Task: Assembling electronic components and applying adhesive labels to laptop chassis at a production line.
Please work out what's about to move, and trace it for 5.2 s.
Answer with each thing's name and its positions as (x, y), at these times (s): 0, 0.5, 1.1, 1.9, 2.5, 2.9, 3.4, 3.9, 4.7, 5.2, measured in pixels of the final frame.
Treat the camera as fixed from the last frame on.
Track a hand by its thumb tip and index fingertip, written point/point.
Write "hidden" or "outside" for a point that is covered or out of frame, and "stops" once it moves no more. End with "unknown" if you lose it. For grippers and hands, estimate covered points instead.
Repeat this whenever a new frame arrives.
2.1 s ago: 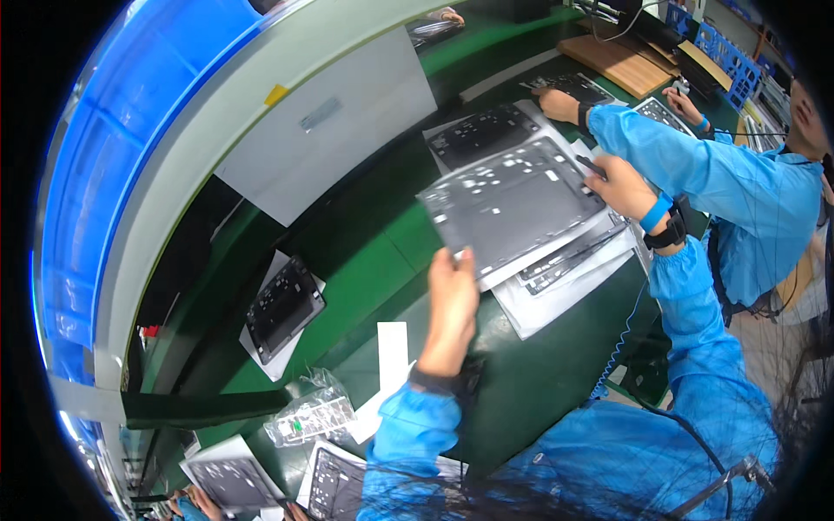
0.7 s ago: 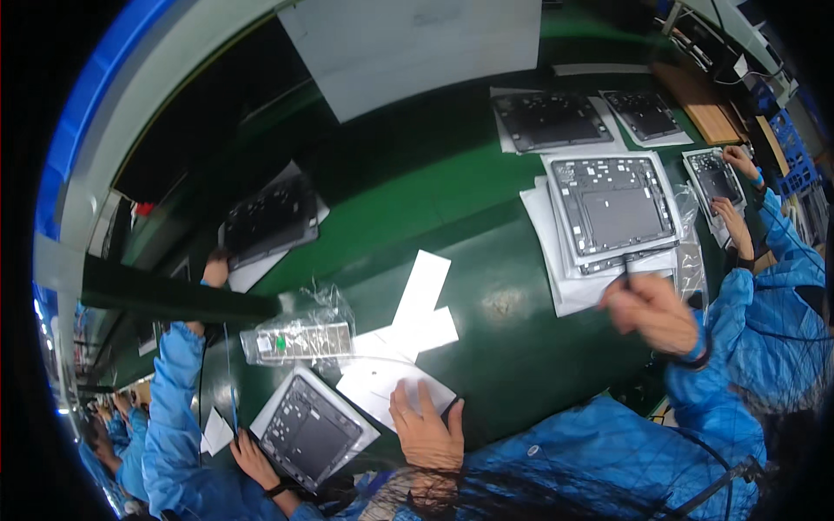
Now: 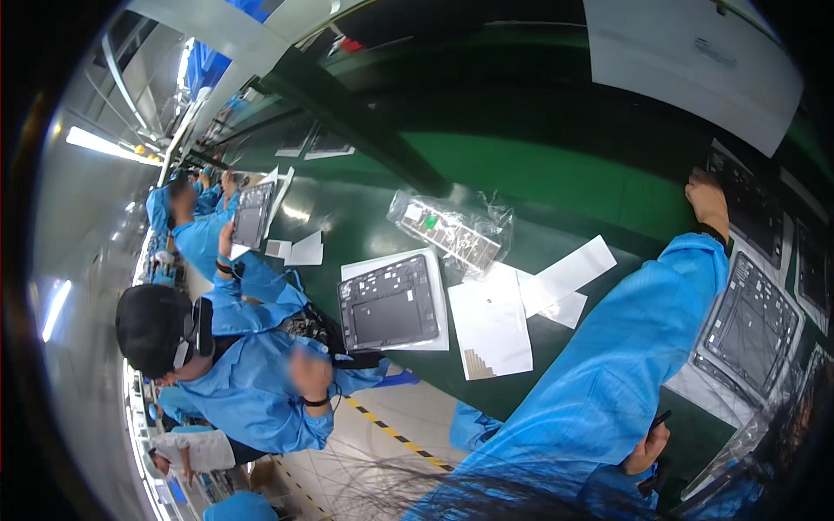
dark chassis on white liner: (748, 203) (665, 171) (590, 349) stops
black tweezers: (658, 422) (668, 404) (643, 410) (517, 328) (518, 325) (528, 318) (536, 322) (547, 332) (520, 379) (537, 376)
small black adhesive piece: hidden hidden hidden (488, 309) (490, 310) (491, 310) hidden hidden (500, 358) (515, 365)
left hand: (704, 185)/(698, 176) (623, 157)/(631, 170) (535, 372)/(530, 347) (482, 327)/(484, 306) (483, 319)/(489, 305) (478, 313)/(485, 301) (485, 312)/(488, 308) (484, 339)/(479, 323) (488, 363)/(492, 347) (496, 369)/(506, 355)
right hand: (643, 418)/(636, 417) (654, 405)/(645, 405) (644, 412)/(642, 397) (503, 332)/(510, 314) (505, 326)/(511, 313) (510, 320)/(515, 313) (518, 323)/(524, 311) (525, 334)/(525, 329) (516, 376)/(511, 355) (526, 377)/(526, 358)

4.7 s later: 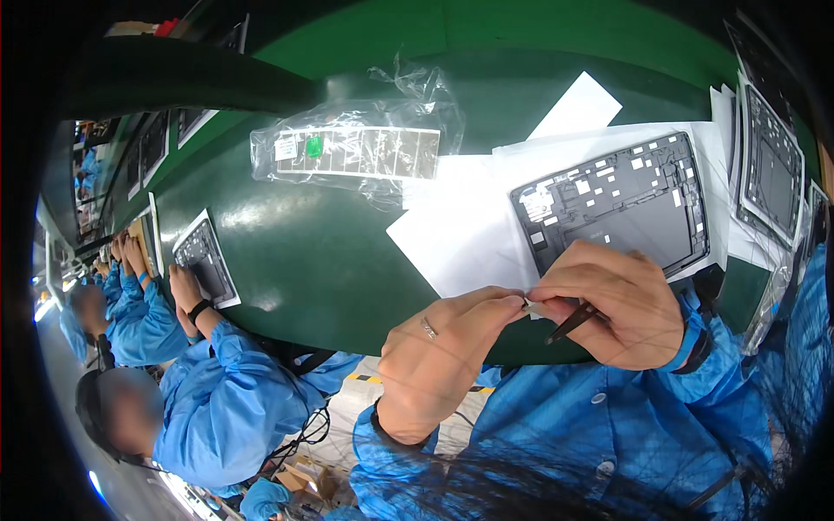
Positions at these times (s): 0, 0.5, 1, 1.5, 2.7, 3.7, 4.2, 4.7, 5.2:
black tweezers: (573, 320) (596, 304) (601, 329) (590, 324) (594, 251) (640, 332) (602, 319) (571, 308) (547, 299)
small black adhesive piece: (526, 301) (556, 300) (570, 286) (561, 292) (547, 284) (573, 315) hidden hidden hidden
left hand: (509, 314)/(510, 292) (524, 318)/(540, 293) (556, 307)/(556, 284) (549, 306)/(548, 277) (536, 296)/(534, 272) (542, 317)/(566, 290) (434, 289)/(427, 265) (424, 279)/(410, 244) (492, 321)/(461, 253)
right hand: (559, 315)/(546, 289) (573, 309)/(571, 284) (578, 287)/(586, 276) (570, 288)/(574, 272) (557, 268)/(547, 266) (572, 323)/(582, 304) (718, 329)/(725, 320) (733, 371)/(733, 364) (522, 316)/(523, 298)

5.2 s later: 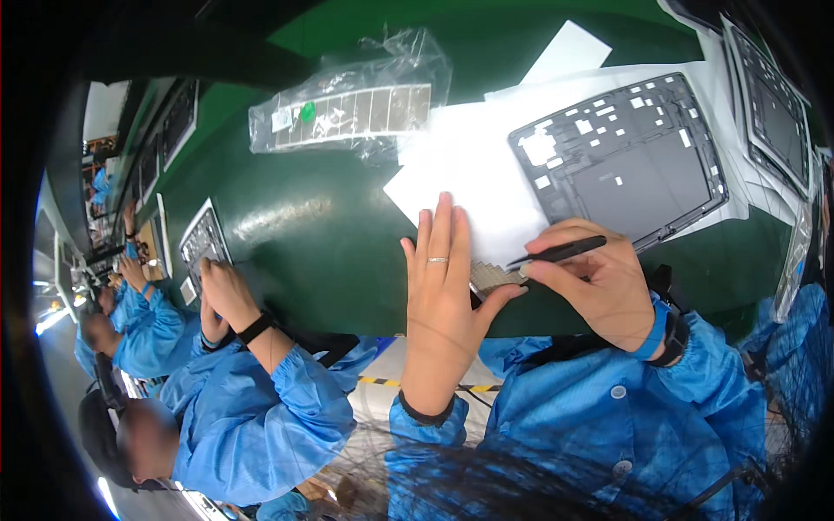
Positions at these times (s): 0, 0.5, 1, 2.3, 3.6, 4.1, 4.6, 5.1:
black tweezers: (560, 251) (558, 248) (563, 251) (622, 111) (410, 83) (430, 71) (536, 88) (586, 96)
long strip of gray adhesive labels: hidden hidden hidden hidden hidden (337, 110) (424, 109) (440, 130)
left hand: (504, 289)/(463, 207) (514, 295)/(466, 209) (514, 295)/(464, 205) (604, 235)/(578, 148) (351, 132)/(317, 108) (367, 122)/(336, 90) (328, 143)/(297, 113) (482, 205)/(441, 126)
right hand: (534, 271)/(534, 253) (532, 260)/(536, 249) (539, 262)/(538, 251) (599, 112)/(596, 111) (400, 100)/(414, 93) (412, 87)/(433, 81) (506, 108)/(532, 120) (561, 113)/(543, 116)

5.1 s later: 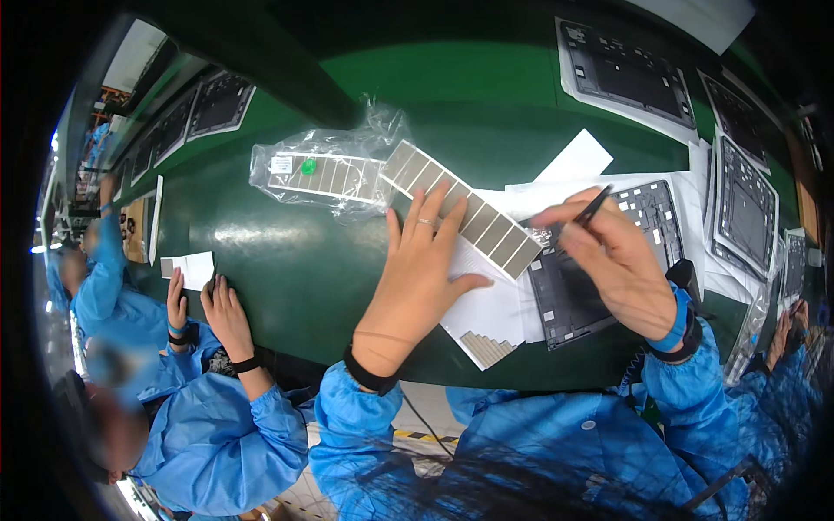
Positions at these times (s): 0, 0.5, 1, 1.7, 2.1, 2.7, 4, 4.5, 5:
dark chassis on white liner: (603, 264) (603, 264) (603, 264) (603, 264) (603, 264) (603, 264) (603, 264) (603, 264) (562, 267)
dark chassis on white liner: (627, 73) (627, 73) (627, 73) (627, 73) (627, 73) (627, 73) (627, 73) (627, 73) (484, 61)
black tweezers: (586, 212) (546, 218) (540, 223) (544, 222) (670, 211) (691, 228) (684, 233) (706, 231) (616, 186)
long strip of gray adhesive labels: (461, 210) (446, 216) (444, 217) (440, 218) (454, 245) stops
left hand: (478, 274)/(458, 202) (492, 276)/(481, 201) unknown
right hand: (565, 225)/(549, 220) (521, 236)/(521, 221) (515, 241)/(520, 226) (524, 239)/(519, 228) (658, 212)/(650, 205) (680, 227)/(676, 220) (667, 232)/(670, 225) (691, 235)/(684, 225) (621, 209)/(625, 187)

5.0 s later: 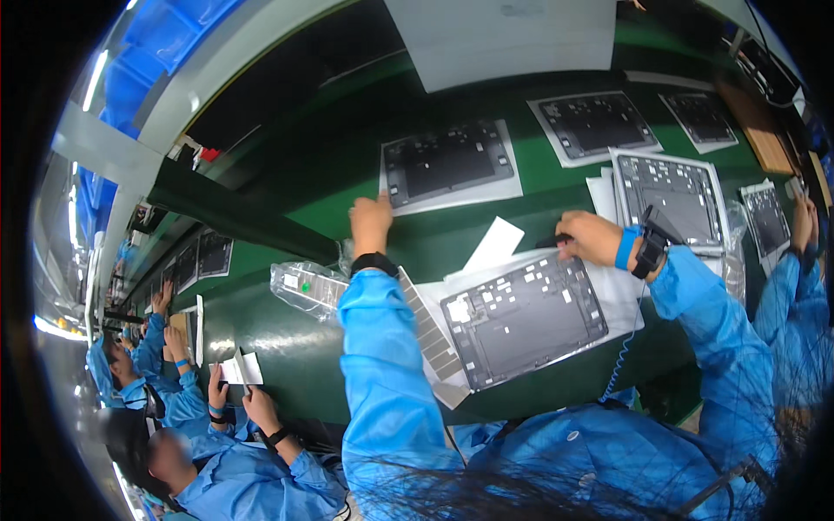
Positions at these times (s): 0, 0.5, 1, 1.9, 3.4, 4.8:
dark chassis on white liner: (525, 319) (549, 300) (584, 161) (381, 183) stops
dark chassis on white liner: (447, 163) (451, 159) (421, 174) (511, 280) stops
black tweezers: (554, 241) (614, 232) (645, 96) (485, 109) (506, 359) (525, 239)
left hand: (387, 192)/(370, 207) (388, 191)/(377, 191) (357, 205)/(351, 194) (463, 332)/(452, 311) (482, 394)/(450, 336) (515, 321)/(493, 261)
right hand: (562, 259)/(562, 239) (613, 246)/(612, 235) (641, 115)/(643, 112) (505, 126)/(504, 127) (486, 371)/(495, 363) (499, 239)/(507, 242)

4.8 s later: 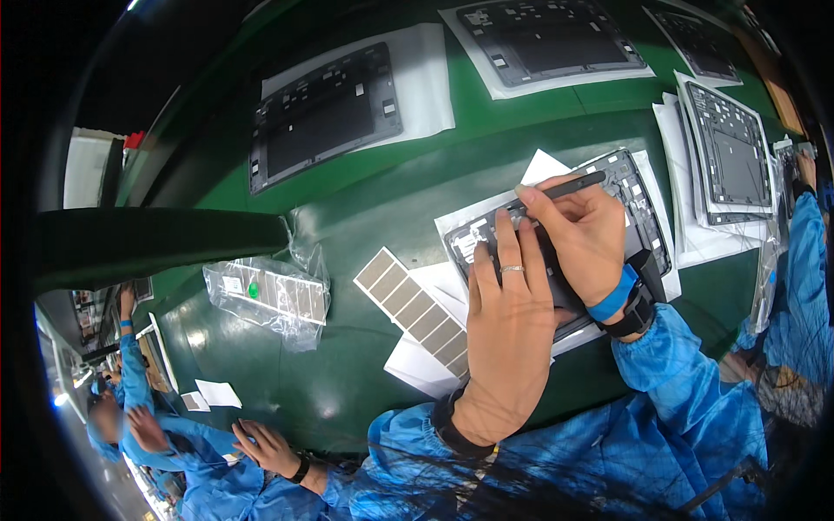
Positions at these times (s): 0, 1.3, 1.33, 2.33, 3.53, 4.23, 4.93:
dark chassis on white liner: (558, 247) (558, 247) (558, 247) (558, 247) (558, 247) (536, 269) (427, 257)
dark chassis on white liner: (547, 38) (547, 38) (547, 38) (547, 38) (547, 38) (445, 57) (444, 54)
black tweezers: (560, 190) (547, 315) (572, 298) (642, 200) (726, 150) (536, 53) (506, 86)
long strip of gray adhesive labels: (417, 313) (426, 323) (427, 324) (405, 328) stops
left hand: (551, 307)/(516, 229) (485, 382)/(433, 314) (485, 382)/(434, 316) (606, 316)/(606, 246) (639, 301)/(617, 222) (429, 253)/(415, 248) (268, 263)/(274, 247)
right hand: (523, 194)/(530, 195) (523, 332)/(528, 317) (538, 323)/(540, 309) (624, 201)/(630, 199) (706, 139)/(687, 139) (546, 58)/(553, 57) (517, 88)/(516, 74)

